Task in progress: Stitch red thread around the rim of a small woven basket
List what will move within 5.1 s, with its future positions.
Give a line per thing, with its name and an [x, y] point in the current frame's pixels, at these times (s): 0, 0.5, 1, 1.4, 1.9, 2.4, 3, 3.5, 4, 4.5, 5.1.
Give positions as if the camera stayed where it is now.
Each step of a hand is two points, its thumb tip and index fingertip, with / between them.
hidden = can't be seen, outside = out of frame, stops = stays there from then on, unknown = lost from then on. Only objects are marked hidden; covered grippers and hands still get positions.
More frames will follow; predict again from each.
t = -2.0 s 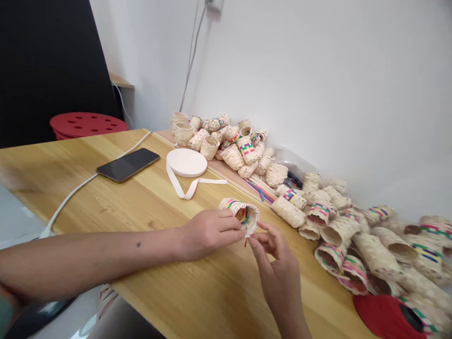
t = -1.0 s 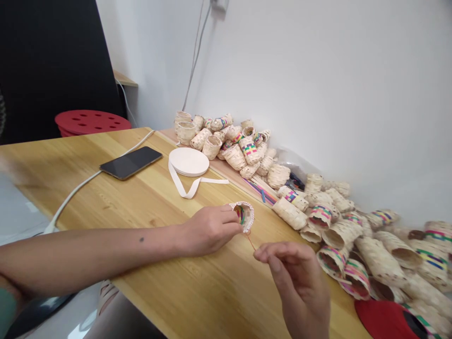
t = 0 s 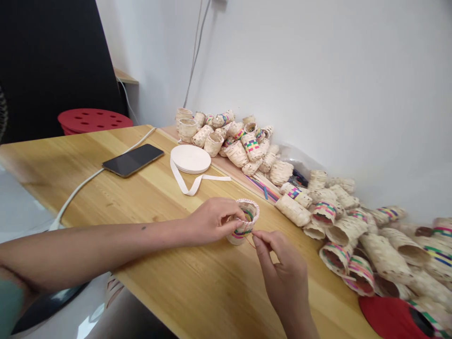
woven basket with green, yellow and pink band: [242, 221] [242, 220] [246, 214] [244, 211] [245, 220] [244, 220] [251, 232] [239, 229] [239, 228] [239, 227] [243, 239]
needle with red thread: [250, 232] [250, 233] [248, 237] [246, 238] [248, 233] [252, 242] [272, 245] [262, 231] [259, 231] [257, 231] [253, 236]
left hand: [244, 223]/[244, 226] [246, 224]/[244, 228] [245, 230]/[244, 233] [246, 232]/[246, 231] [245, 239]/[238, 244] [246, 248]/[237, 249] [248, 243]/[246, 253] [247, 226]/[248, 231] [245, 224]/[248, 227] [245, 223]/[247, 228] [246, 231]/[250, 233]
right hand: [257, 240]/[251, 237] [257, 240]/[250, 238] [250, 237]/[246, 241] [252, 236]/[258, 241] [251, 240]/[247, 238] [256, 238]/[253, 244] [292, 235]/[296, 232] [269, 239]/[263, 236] [266, 241]/[258, 232] [264, 239]/[256, 233] [258, 238]/[259, 238]

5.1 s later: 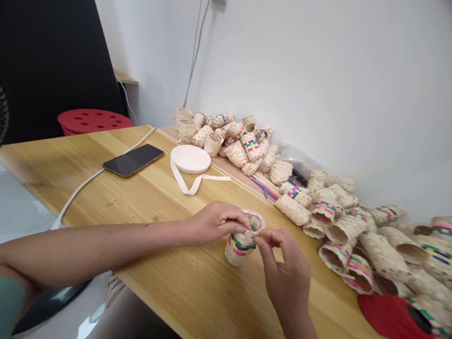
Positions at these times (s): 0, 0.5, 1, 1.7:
woven basket with green, yellow and pink band: [243, 238] [244, 234] [251, 228] [250, 230]
left hand: [246, 230]/[250, 232] [249, 236]/[267, 216] [250, 243]/[273, 232] [250, 239]/[268, 229]
right hand: [258, 237]/[259, 236] [253, 239]/[248, 237] [241, 256]/[232, 265] [252, 246]/[244, 248]

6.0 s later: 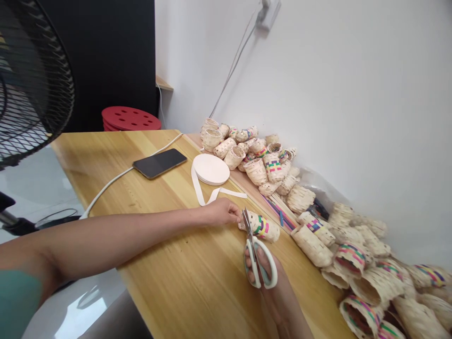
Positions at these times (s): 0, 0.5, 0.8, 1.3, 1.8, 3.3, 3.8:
woven basket with green, yellow and pink band: [260, 226] [261, 226] [262, 229] [273, 245] [273, 243] [263, 145] hidden
needle with red thread: hidden hidden hidden hidden [262, 269] [284, 256] [280, 251]
white-handled scissors: hidden [263, 265] [305, 313] outside stops
left hand: [240, 222]/[239, 227] [241, 227]/[238, 228] [254, 221]/[239, 223] [281, 235]/[268, 237] [282, 243]/[278, 240] [266, 132]/[267, 131] [250, 177]/[260, 171]

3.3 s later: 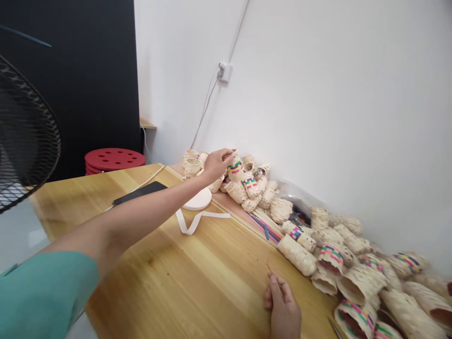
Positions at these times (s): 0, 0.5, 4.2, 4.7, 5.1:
woven basket with green, yellow and pink band: [234, 167] hidden [220, 188] stops
needle with red thread: [269, 269] [265, 265] hidden [255, 268] [257, 271]
left hand: [231, 157]/[233, 156] [228, 197]/[236, 190] [205, 176]/[205, 172] unknown

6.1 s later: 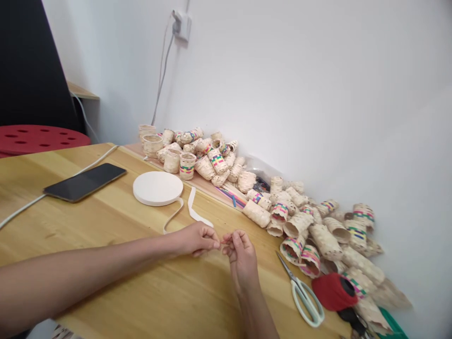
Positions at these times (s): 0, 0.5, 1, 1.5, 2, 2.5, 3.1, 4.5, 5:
needle with red thread: [221, 242] [225, 233] [224, 233] [226, 236] [229, 240] [232, 243] [252, 233] [238, 240] [239, 240]
woven basket with blue and pink band: [259, 200] [259, 200] [249, 189] [203, 244] [200, 236] [200, 239] [205, 226] [202, 219] [202, 219]
left hand: [223, 247]/[215, 252] [251, 193]/[248, 192] [248, 191]/[247, 192] [212, 242]/[222, 228] [202, 222]/[214, 215] [208, 238]/[217, 223] [209, 246]/[213, 211] [240, 271]/[249, 243] [234, 248]/[232, 260]
right hand: [235, 232]/[232, 237] [226, 232]/[223, 237] [227, 232]/[223, 236] [224, 242]/[218, 241] [222, 244]/[215, 246] [233, 237]/[231, 232] [256, 228]/[255, 227] [247, 234]/[246, 233] [253, 229]/[254, 230]

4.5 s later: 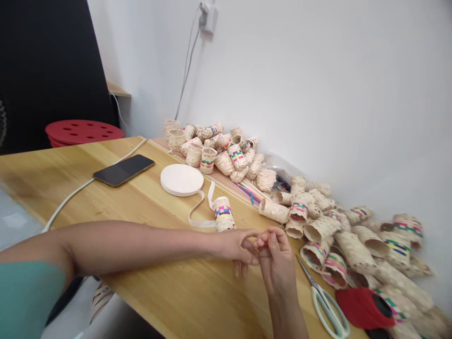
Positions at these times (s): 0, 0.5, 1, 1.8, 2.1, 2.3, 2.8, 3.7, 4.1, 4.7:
needle with red thread: [260, 237] [261, 238] [268, 236] [260, 230] [252, 231] [251, 228] [250, 228] [253, 230] [261, 228] [234, 236]
woven basket with blue and pink band: [223, 214] [223, 214] [223, 214] [239, 195] [258, 191] [255, 197] [252, 196] [254, 197] [246, 201] [246, 201]
left hand: [263, 268]/[270, 242] [257, 244]/[253, 255] [252, 247]/[250, 252] [235, 182]/[230, 189] [250, 189]/[247, 191] [249, 191]/[249, 194] [258, 191]/[256, 195] [259, 191]/[266, 185] [231, 231]/[238, 229] [238, 235]/[241, 232]
right hand: [271, 232]/[269, 231] [276, 228]/[276, 229] [277, 228]/[276, 230] [263, 227]/[261, 229] [254, 228]/[252, 232] [253, 227]/[251, 231] [252, 227]/[250, 232] [256, 228]/[253, 231] [258, 229]/[256, 230] [236, 236]/[232, 242]

